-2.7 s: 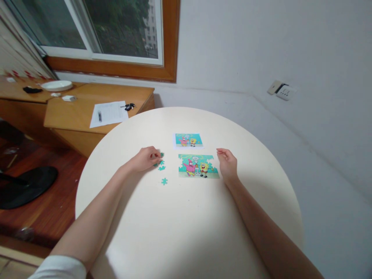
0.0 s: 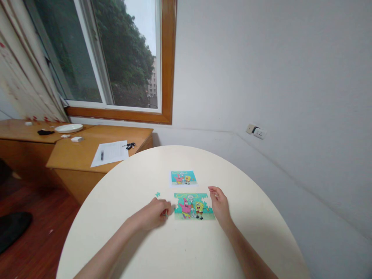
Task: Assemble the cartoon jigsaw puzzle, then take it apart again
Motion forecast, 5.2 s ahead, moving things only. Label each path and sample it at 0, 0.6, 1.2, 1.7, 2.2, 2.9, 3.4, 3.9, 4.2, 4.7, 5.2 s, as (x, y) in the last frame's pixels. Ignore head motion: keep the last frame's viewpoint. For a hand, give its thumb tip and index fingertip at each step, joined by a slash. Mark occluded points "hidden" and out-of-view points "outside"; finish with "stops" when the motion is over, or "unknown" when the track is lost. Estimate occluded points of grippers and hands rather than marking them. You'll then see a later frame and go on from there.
left hand: (161, 218)/(166, 219) (179, 216)/(183, 211) (181, 216)/(180, 215) (178, 211)/(180, 211) (180, 209)/(180, 211) stops
right hand: (211, 191)/(208, 189) (198, 200)/(194, 199) (182, 213)/(182, 217) (185, 207)/(185, 212) (185, 207)/(185, 214) (186, 206)/(187, 216) (186, 206)/(186, 213) stops

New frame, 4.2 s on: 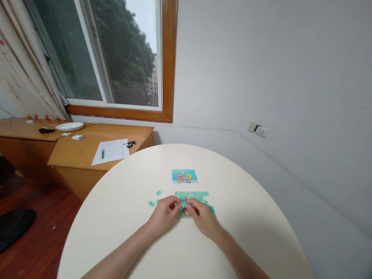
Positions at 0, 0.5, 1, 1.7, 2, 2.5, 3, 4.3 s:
teal jigsaw piece: (184, 205) (184, 205) (184, 206) (199, 200) (213, 195) (209, 199) stops
left hand: (181, 205)/(181, 209) (180, 206)/(181, 210) (180, 206)/(181, 212) (183, 211)/(184, 213) (185, 223)/(192, 209) (182, 220)/(190, 211) stops
right hand: (187, 205)/(184, 209) (187, 205)/(184, 208) (187, 205)/(185, 210) (196, 198)/(197, 204) (211, 191)/(213, 198) (208, 195)/(209, 202) stops

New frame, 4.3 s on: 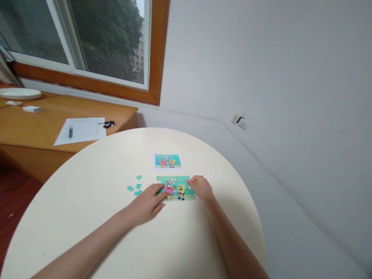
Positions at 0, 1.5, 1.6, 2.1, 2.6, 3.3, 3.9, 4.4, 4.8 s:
left hand: (162, 203)/(170, 194) (163, 204)/(170, 195) (162, 204)/(170, 195) (163, 204)/(170, 195) (163, 203)/(171, 194) (130, 174)/(137, 173) (137, 178)/(141, 176) (133, 178)/(141, 175) (139, 177)/(138, 175)
right hand: (188, 181)/(190, 186) (191, 181)/(184, 184) (192, 181)/(185, 182) (192, 178)/(185, 177) (176, 186)/(177, 174) stops

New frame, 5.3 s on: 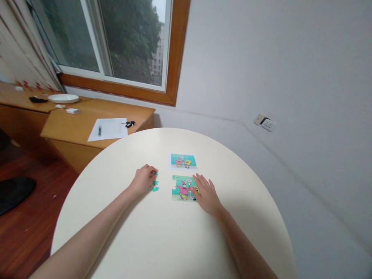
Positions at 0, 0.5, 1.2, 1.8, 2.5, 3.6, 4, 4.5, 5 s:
left hand: (153, 175)/(157, 173) (157, 175)/(157, 174) (156, 176)/(157, 174) (156, 177)/(157, 174) (154, 176)/(158, 174) (155, 176)/(161, 175) (158, 173)/(161, 172) (160, 170)/(160, 167) (162, 169)/(158, 168)

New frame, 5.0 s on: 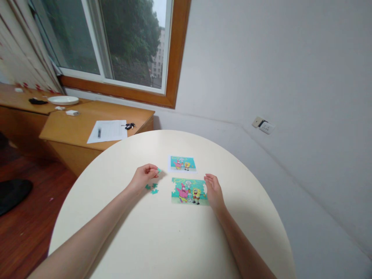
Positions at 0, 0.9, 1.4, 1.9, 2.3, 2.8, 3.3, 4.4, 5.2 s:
teal jigsaw piece: (159, 171) (160, 172) (165, 175) (165, 172) (160, 169) (146, 167) (149, 168) (162, 170) (171, 181)
left hand: (161, 171)/(158, 171) (162, 169)/(158, 171) (167, 175)/(166, 172) (167, 174)/(164, 174) (161, 171)/(158, 173) (145, 167)/(143, 167) (151, 166)/(148, 167) (162, 172)/(159, 174) (173, 182)/(170, 185)
right hand: (206, 178)/(205, 176) (210, 178)/(209, 176) (210, 178)/(208, 176) (209, 178)/(208, 176) (208, 179)/(208, 176) (209, 178)/(208, 176) (208, 178)/(207, 177) (207, 178)/(207, 177) (180, 198)/(173, 185)

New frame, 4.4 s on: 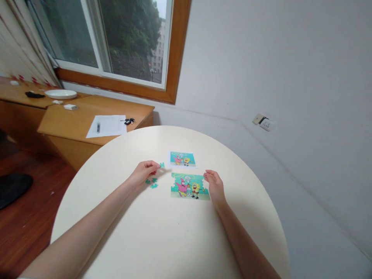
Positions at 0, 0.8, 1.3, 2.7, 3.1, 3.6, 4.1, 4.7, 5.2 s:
teal jigsaw piece: (162, 165) (171, 175) (174, 180) hidden (177, 182) (179, 184) (179, 186) stops
partly assembled cartoon jigsaw puzzle: (189, 186) (189, 186) (189, 186) (191, 188) (195, 192) stops
left hand: (162, 167)/(159, 169) (173, 177)/(169, 179) (175, 178)/(171, 181) (180, 209)/(184, 204) (183, 213)/(184, 213) (177, 187)/(178, 188) (181, 189)/(182, 187) (180, 189)/(180, 185) (177, 187)/(179, 187)
right hand: (207, 173)/(206, 172) (180, 192)/(173, 180) (181, 188)/(174, 180) (191, 179)/(190, 175) (192, 179)/(189, 176) (184, 187)/(186, 169) (180, 190)/(186, 168) (181, 188)/(182, 178) (185, 183)/(183, 179)

